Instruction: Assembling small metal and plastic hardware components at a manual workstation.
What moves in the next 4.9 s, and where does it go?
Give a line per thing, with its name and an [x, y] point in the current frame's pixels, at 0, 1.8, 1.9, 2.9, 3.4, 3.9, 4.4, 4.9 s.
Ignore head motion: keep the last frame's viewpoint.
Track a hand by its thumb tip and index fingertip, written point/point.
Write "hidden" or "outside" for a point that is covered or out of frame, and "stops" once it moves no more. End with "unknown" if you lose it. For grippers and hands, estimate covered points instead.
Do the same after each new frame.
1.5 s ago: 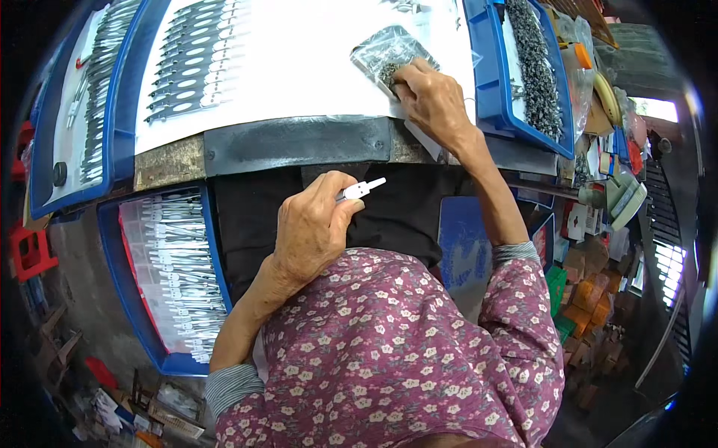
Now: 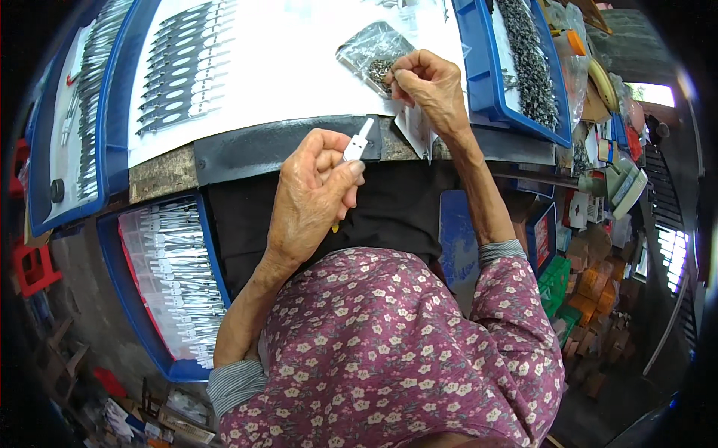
metal drawing compass with white plastic head: [353, 151] [344, 138] [345, 137] [367, 144] [352, 145] [353, 147] [356, 142] [349, 134]
left hand: [357, 162]/[354, 154] [340, 151]/[339, 138] [340, 151]/[340, 138] [364, 154]/[365, 151] [349, 154]/[351, 149] [350, 155]/[351, 151] [355, 148]/[355, 144] [349, 144]/[348, 139]
right hand: [398, 73]/[394, 75] [359, 141]/[372, 108] [360, 140]/[373, 108] [376, 140]/[376, 118] [383, 77]/[381, 70] [388, 74]/[390, 69] [394, 72]/[393, 69] [381, 100]/[376, 99]

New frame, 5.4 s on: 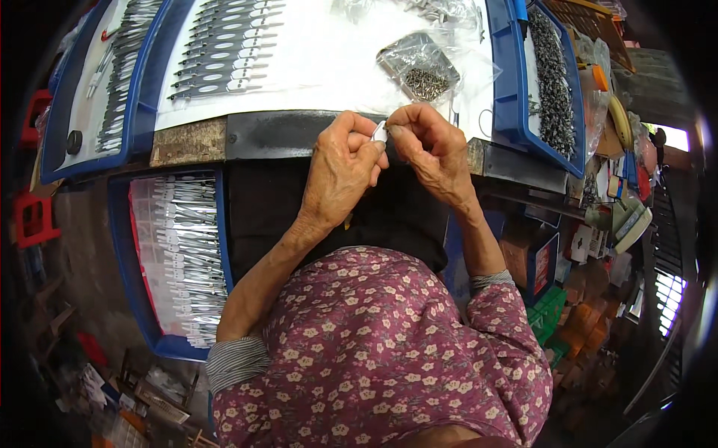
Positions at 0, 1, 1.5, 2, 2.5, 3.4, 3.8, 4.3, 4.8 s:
metal drawing compass with white plastic head: [378, 134] [384, 148] [381, 149] [374, 164] [351, 155] outside stops
left hand: [380, 145]/[376, 139] [380, 155]/[378, 152] [381, 154]/[374, 159] [375, 151]/[374, 160] [353, 151]/[347, 154] [119, 78]/[122, 66] [119, 84]/[120, 76] [107, 86]/[109, 81] [118, 91]/[121, 81]
right hand: [394, 131]/[391, 127] [396, 143]/[397, 120] [390, 147]/[382, 142] [395, 146]/[383, 147] [363, 154]/[348, 139] outside outside outside outside

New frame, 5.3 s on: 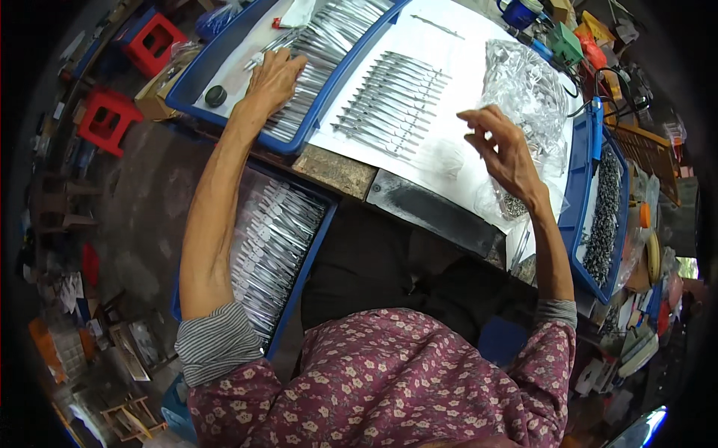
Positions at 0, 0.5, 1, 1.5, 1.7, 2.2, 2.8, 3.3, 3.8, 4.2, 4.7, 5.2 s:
pointed metal compass leg: hidden hidden hidden [354, 108] [444, 179] [466, 228] [468, 256] [451, 261] [447, 265] [445, 269] [444, 280] [463, 240]
metal compass leg with lead clamp: hidden hidden hidden hidden hidden hidden hidden [459, 265] [450, 273] [448, 275] [447, 284] [465, 242]
left hand: [290, 75]/[299, 67] [288, 70]/[292, 65] [264, 53]/[263, 50] [325, 111]/[330, 101] [404, 172]/[411, 165] [446, 231]/[449, 209] [470, 236]/[470, 226] [458, 236]/[458, 232] [456, 240]/[453, 241] [454, 242]/[453, 244] [465, 262]/[459, 262] [483, 245]/[478, 235]
right hand: [470, 136]/[461, 119] [528, 214]/[527, 193] [590, 232]/[593, 221] [574, 229]/[576, 214] [577, 229]/[577, 224] [590, 226]/[590, 216] [519, 241]/[522, 223] [457, 255]/[469, 224] [450, 257]/[457, 226] [452, 256]/[454, 230] [474, 256]/[461, 243] [490, 237]/[485, 227]

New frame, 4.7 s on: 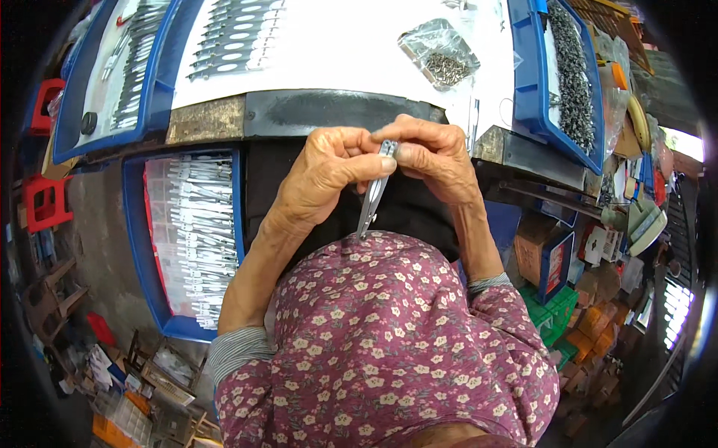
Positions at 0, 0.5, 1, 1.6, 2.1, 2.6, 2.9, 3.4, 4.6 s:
pointed metal compass leg: [369, 193] [374, 132] [393, 126] [383, 127] [371, 115] [374, 120] [372, 134] [368, 142] [354, 254]
metal compass leg with lead clamp: [376, 196] [378, 135] [398, 128] [389, 128] [376, 117] [379, 122] [374, 137] [369, 145] [353, 256]
white plastic compass head: hidden hidden hidden hidden [414, 89] [408, 103] [406, 119] [399, 135] [372, 256]
left hand: [389, 161]/[383, 163] [404, 131]/[396, 121] [404, 133]/[398, 120] [390, 131]/[388, 121] [381, 119]/[376, 108] [381, 127]/[375, 118] [376, 137]/[376, 131] [372, 145]/[369, 141] [355, 261]/[358, 252]
right hand: [397, 149]/[378, 138] [410, 117]/[401, 107] [438, 5]/outside outside [434, 69]/[430, 70] [432, 90]/[429, 95] [428, 111]/[426, 118] [412, 125]/[413, 134] [376, 265]/[379, 255]

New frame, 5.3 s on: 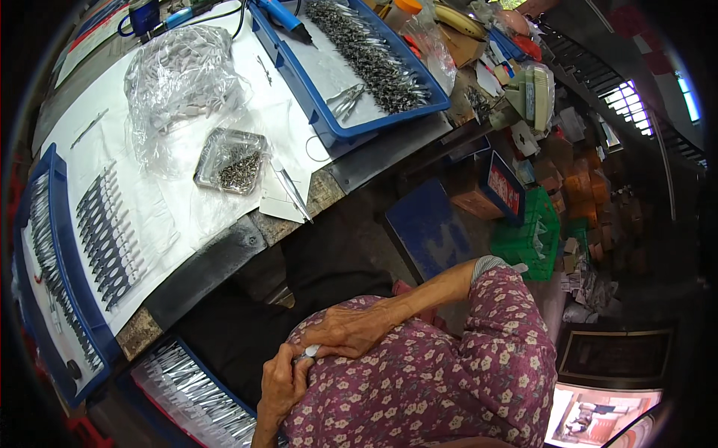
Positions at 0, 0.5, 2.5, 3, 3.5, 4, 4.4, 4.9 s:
white plastic compass head: [312, 351] [304, 343] [320, 337] [323, 335] [324, 334] [327, 335] [324, 331] [300, 306]
left hand: [307, 358]/[299, 354] [300, 351]/[294, 348] [318, 346]/[309, 340] [320, 344]/[311, 340] [321, 345]/[312, 338] [320, 347]/[314, 339] [317, 340]/[310, 338] [299, 318]/[290, 314]
right hand: [321, 359]/[306, 349] [314, 350]/[303, 340] [329, 341]/[317, 332] [332, 340]/[321, 330] [331, 339]/[318, 330] [334, 341]/[319, 331] [331, 336]/[319, 327] [309, 285]/[300, 280]

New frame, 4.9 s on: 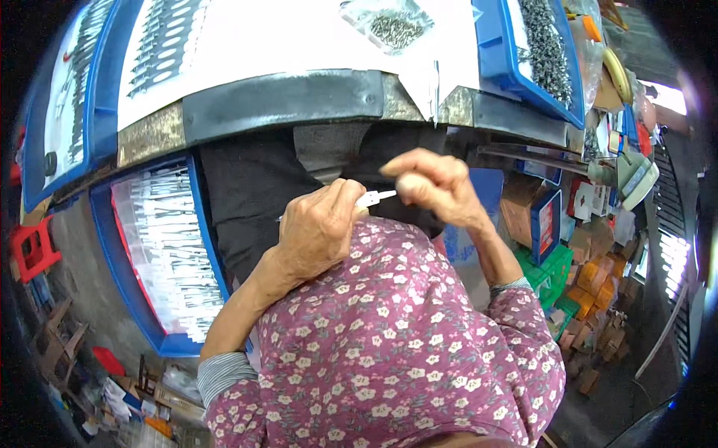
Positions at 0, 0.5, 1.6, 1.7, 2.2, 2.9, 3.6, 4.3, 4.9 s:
white plastic compass head: [372, 198] [376, 157] [352, 93] [352, 90] [355, 95] [358, 99] stops
left hand: [361, 210]/[357, 199] [368, 172]/[363, 157] [348, 110]/[348, 102] [349, 106]/[347, 99] [351, 109]/[349, 104] [353, 111]/[353, 107] [351, 111]/[349, 109] stops
right hand: [401, 182]/[390, 172] [414, 42]/[412, 36] [396, 54]/[392, 59] [381, 81]/[379, 84] [372, 98]/[373, 102] [376, 98]/[377, 103] [400, 35]/[404, 32] [404, 29]/[404, 34] [378, 90]/[385, 94]

